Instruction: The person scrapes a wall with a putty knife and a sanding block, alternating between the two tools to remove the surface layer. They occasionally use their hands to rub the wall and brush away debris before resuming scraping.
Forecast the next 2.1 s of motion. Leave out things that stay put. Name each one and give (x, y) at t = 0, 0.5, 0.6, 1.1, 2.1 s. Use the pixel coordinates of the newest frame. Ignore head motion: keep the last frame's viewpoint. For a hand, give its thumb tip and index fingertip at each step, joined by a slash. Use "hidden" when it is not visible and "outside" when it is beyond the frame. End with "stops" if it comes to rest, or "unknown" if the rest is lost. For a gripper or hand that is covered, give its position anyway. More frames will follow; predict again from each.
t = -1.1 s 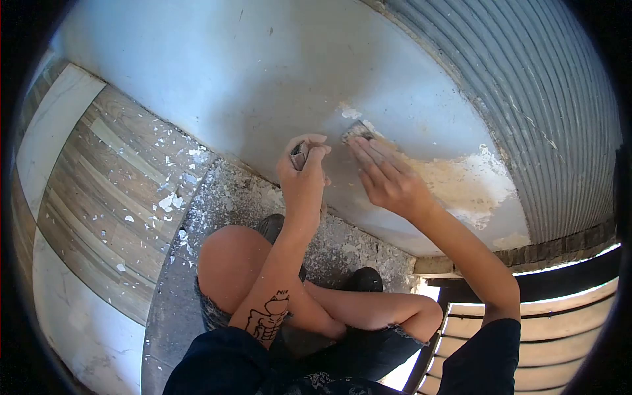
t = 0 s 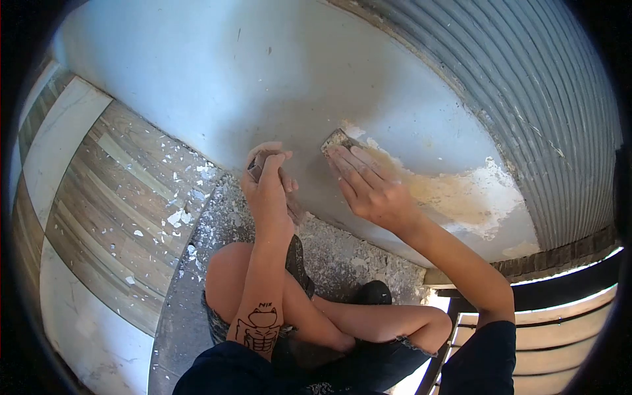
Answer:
dusty gray sanding block: (342, 146) (371, 159) (364, 157) (347, 148) (392, 183)
worn brownish sanding pad: (280, 183) (281, 182) (285, 184) (298, 188) (303, 192)
left hand: (281, 155)/(278, 144) (284, 154)/(281, 145) (290, 156)/(287, 147) (301, 158)/(297, 150) (302, 159)/(299, 153)
right hand: (348, 182)/(345, 166) (379, 194)/(375, 177) (367, 190)/(366, 175) (346, 184)/(343, 165) (397, 182)/(400, 171)

